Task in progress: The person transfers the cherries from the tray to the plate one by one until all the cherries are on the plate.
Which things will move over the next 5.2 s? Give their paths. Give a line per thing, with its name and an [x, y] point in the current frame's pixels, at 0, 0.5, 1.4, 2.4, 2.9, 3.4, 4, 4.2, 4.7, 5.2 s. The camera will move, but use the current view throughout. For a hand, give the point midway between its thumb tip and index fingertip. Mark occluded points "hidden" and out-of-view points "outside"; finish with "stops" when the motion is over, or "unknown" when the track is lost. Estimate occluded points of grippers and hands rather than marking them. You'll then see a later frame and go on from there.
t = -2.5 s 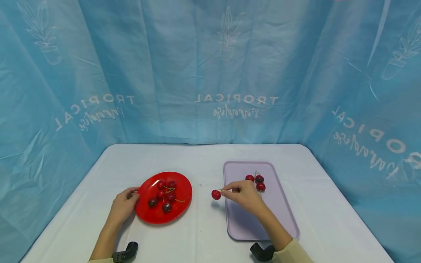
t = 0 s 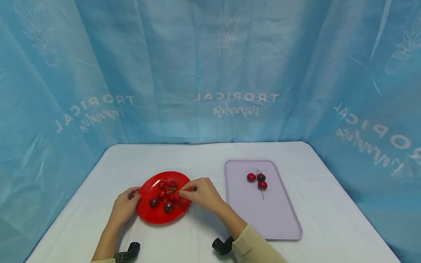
bright red cherry with stem: [176, 197] [164, 197] [160, 203] stops
right hand: [181, 194] [170, 195] [168, 204] [180, 195] [189, 192] [198, 191] [215, 189] [216, 191] [224, 190] [237, 189]

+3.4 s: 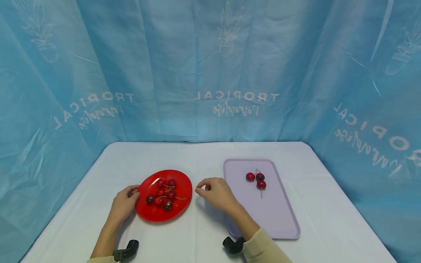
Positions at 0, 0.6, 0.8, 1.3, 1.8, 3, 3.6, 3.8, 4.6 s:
right hand: [197, 190] [214, 188] [215, 190] [223, 189] [236, 188] [263, 189] [264, 196] [265, 197] [266, 190]

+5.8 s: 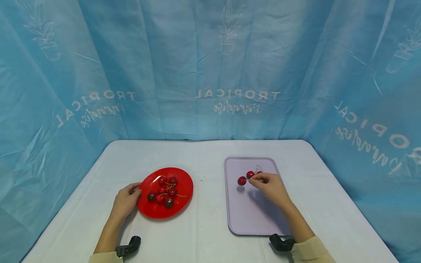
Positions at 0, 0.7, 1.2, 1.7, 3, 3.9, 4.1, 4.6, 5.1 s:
deep red cherry with stem: [241, 180] [228, 180] [218, 180] [209, 183] [195, 182] [184, 185] stops
right hand: [251, 181] [237, 180] [227, 180] [217, 181] [202, 180] [191, 182] [189, 183] [187, 184] [187, 185]

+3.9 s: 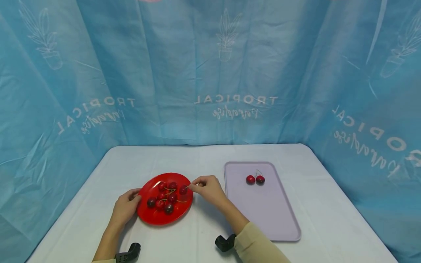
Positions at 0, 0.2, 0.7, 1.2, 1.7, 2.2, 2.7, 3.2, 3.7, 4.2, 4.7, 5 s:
right hand: [191, 187] [189, 187] [187, 189] [187, 190] [190, 188] [195, 187] [201, 186] [207, 181] [214, 177] [220, 174] [225, 173] [227, 173]

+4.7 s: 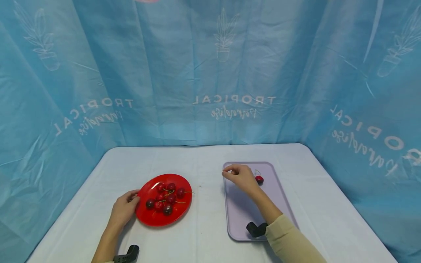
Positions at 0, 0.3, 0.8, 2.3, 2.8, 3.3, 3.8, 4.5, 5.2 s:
pair of cherries with joined stems: [257, 180] [257, 180] [257, 180] [257, 180] [257, 180] [257, 180] [254, 179] [253, 180] [245, 179]
right hand: [223, 174] [226, 174] [234, 170] [254, 168] [259, 168] [259, 169] [258, 170] [257, 172] [252, 170]

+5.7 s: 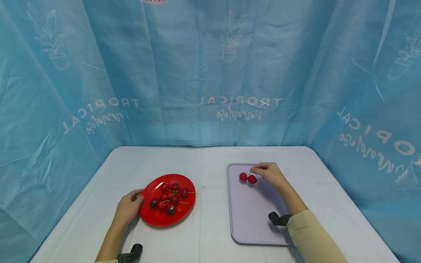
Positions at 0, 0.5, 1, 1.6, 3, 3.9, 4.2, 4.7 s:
pair of cherries with joined stems: [248, 178] [242, 176] [237, 175] [228, 176] [209, 181] [198, 185] [194, 189] [190, 195]
right hand: [253, 169] [247, 167] [242, 166] [232, 168] [212, 172] [200, 176] [196, 178] [193, 184]

